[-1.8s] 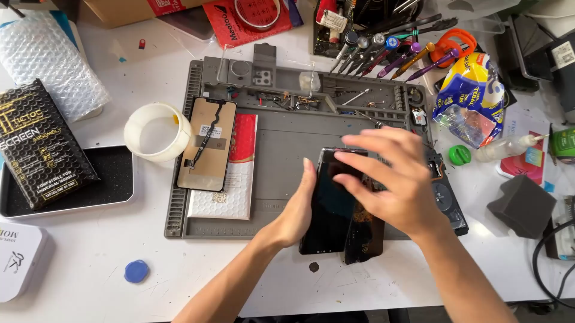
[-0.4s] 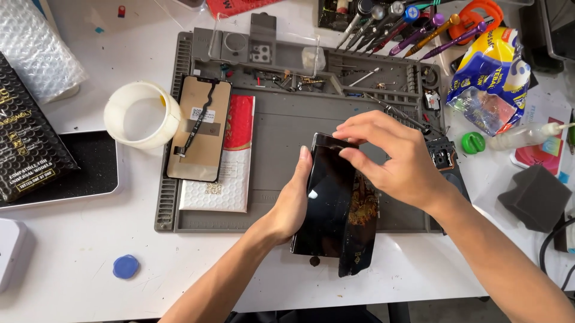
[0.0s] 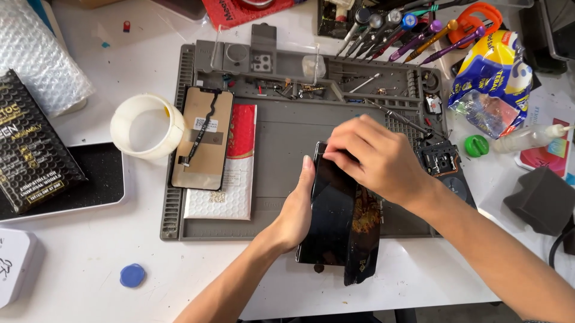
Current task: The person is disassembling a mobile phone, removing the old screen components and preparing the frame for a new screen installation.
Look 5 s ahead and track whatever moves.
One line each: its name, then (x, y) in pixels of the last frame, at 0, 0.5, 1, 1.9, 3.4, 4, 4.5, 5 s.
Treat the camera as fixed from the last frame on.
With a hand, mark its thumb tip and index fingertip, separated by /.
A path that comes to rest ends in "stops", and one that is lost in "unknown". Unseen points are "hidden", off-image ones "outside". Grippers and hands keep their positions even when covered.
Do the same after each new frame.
black and gold patterned phone skin: (364, 229) (367, 233) (366, 228) (365, 228) (372, 222) (379, 224) (377, 218) (375, 218)
strip of clear tape: hidden (330, 158) (352, 144) (392, 135) hidden hidden hidden hidden
left hand: (319, 143)/(325, 159) (313, 157)/(318, 167) (307, 159)/(309, 166) (295, 161)/(301, 164) (300, 158)/(333, 159) (305, 151)/(356, 170) (319, 151)/(343, 156) (303, 154)/(345, 152)
right hand: (328, 146)/(332, 151) (336, 141)/(353, 157) (363, 126)/(374, 146) (401, 112)/(393, 122) (464, 229)/(449, 211) (368, 165)/(378, 203) (364, 164)/(372, 195) (361, 167)/(354, 186)

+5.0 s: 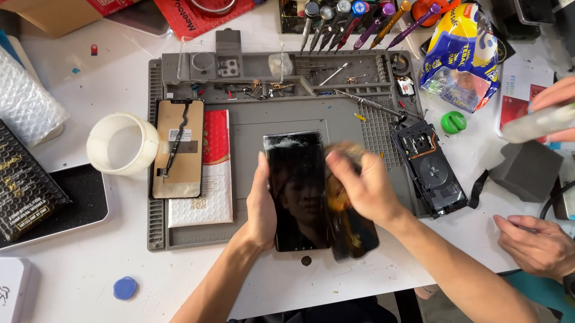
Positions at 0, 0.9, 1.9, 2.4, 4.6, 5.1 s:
purple phone frame with battery: (297, 192) (306, 203) (301, 210) (296, 212) (296, 202) (294, 196)
cracked copper-backed screen panel: (297, 192) (306, 203) (301, 210) (296, 212) (296, 202) (294, 196)
black and gold patterned phone skin: (350, 205) (386, 186) (372, 170) (372, 159) hidden outside
left hand: (267, 151)/(314, 144) (283, 160)/(339, 182) (283, 166)/(331, 179) (280, 164)/(323, 170) (276, 148)/(326, 197) (265, 138)/(324, 183)
right hand: (331, 156)/(328, 176) (343, 153)/(347, 161) (320, 152)/(315, 156) (303, 149)/(297, 150) unknown

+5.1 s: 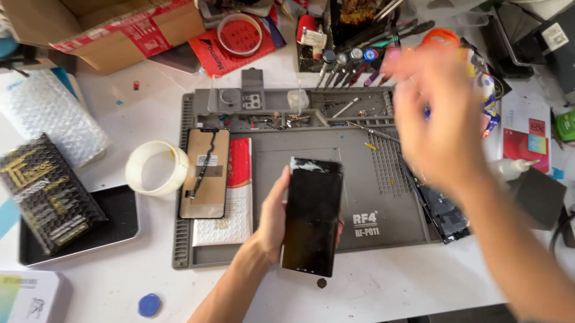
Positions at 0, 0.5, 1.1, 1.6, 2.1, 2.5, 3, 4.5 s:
purple phone frame with battery: (312, 217) (312, 214) (311, 206) (312, 195) (316, 190) (314, 191) (318, 191) (329, 193)
cracked copper-backed screen panel: (312, 217) (312, 214) (311, 206) (314, 195) (319, 186) (317, 190) (326, 188) (343, 236)
left hand: (286, 163)/(339, 205) (279, 167)/(336, 196) (277, 168)/(337, 192) (286, 172)/(340, 189) (328, 196)/(322, 187) (328, 193)/(314, 188) (336, 187)/(312, 183) (352, 199)/(309, 179)
right hand: (399, 108)/(387, 91) (345, 209)/(342, 205) (334, 212)/(348, 182) (315, 245)/(328, 188) (329, 240)/(323, 191) (348, 230)/(332, 196) (355, 224)/(344, 197) (361, 163)/(348, 147)

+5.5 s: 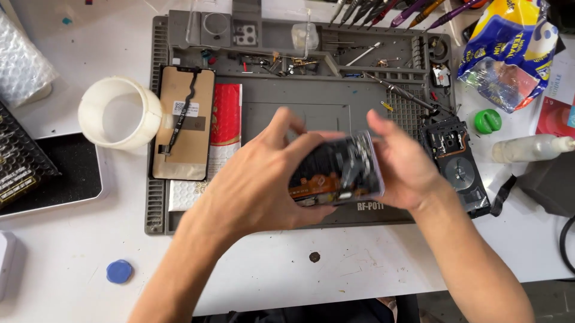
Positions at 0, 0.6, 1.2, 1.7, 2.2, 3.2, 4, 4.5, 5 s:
purple phone frame with battery: (332, 170) (309, 152) (280, 127) (300, 119) (308, 120) (308, 132) (339, 111) (370, 96) (368, 98)
cracked copper-backed screen panel: hidden hidden hidden (293, 120) (296, 118) (283, 124) (260, 119) (252, 121) (228, 122)
left hand: (326, 213)/(330, 141) (275, 207)/(220, 73) (303, 145)/(281, 86) (315, 130)/(293, 88) (314, 126)/(306, 93) (304, 140)/(299, 89) (242, 107)/(286, 73) (204, 87)/(281, 65) (172, 89)/(251, 75)
right hand: (365, 116)/(319, 144) (357, 146)/(325, 149) (373, 168)/(336, 115) (325, 199)/(315, 126) (318, 192)/(314, 129) (324, 199)/(314, 133) (379, 186)/(320, 142) (419, 130)/(330, 120) (428, 137)/(334, 121)

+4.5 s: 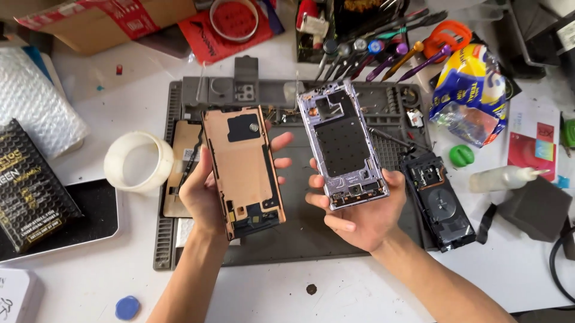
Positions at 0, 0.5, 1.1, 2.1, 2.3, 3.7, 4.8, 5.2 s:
purple phone frame with battery: (342, 145) (338, 148) (346, 148) (357, 146) (388, 195) (400, 224) (401, 225) (409, 230)
cracked copper-backed screen panel: (243, 170) (220, 179) (230, 191) (255, 191) (286, 201) (294, 214) (288, 203) (288, 203)
left hand: (205, 147)/(267, 126) (180, 149)/(243, 135) (187, 154)/(255, 143) (275, 184)/(257, 162) (299, 199)/(273, 182) (287, 185)/(301, 179) (313, 202)/(278, 172) (305, 211)/(271, 182)
right hand: (385, 172)/(312, 165) (389, 178)/(314, 168) (391, 181)/(317, 167) (406, 180)/(326, 170) (440, 235)/(360, 222) (445, 256)/(369, 238) (442, 259)/(366, 239) (454, 266)/(378, 247)

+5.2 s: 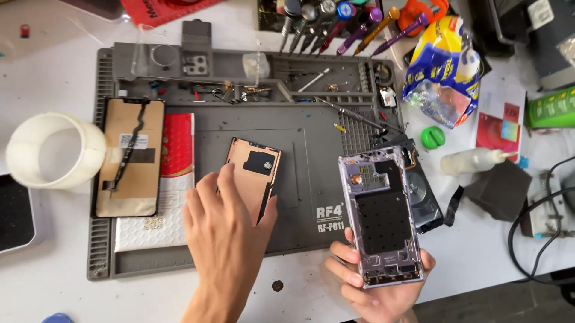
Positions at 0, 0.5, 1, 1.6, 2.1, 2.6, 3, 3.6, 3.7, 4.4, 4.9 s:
purple phone frame with battery: (381, 217) (312, 227) (306, 228) (310, 192) (317, 185) (311, 184) stops
cracked copper-backed screen panel: (250, 184) (250, 184) (250, 184) (250, 184) (250, 184) (250, 174) (237, 178) (240, 182) (246, 188) (260, 195) (241, 190)
left hand: (270, 199)/(230, 168) (290, 269)/(315, 238) (294, 265)/(306, 215) (342, 203)/(296, 181) (348, 193)/(295, 181) (277, 189)/(217, 136) (247, 165)/(237, 160) (251, 168)/(251, 170) (258, 174)/(258, 175) (277, 197)/(281, 183) (256, 183)/(247, 180)
right hand: (426, 254)/(349, 236) (310, 282)/(355, 224) (312, 289)/(382, 220) (355, 252)/(374, 216) (370, 231)/(371, 209) (320, 146)/(317, 140) (374, 124)/(372, 129) (357, 138)/(354, 142) (326, 157)/(324, 155) (298, 195)/(306, 190) (419, 162)/(407, 170)

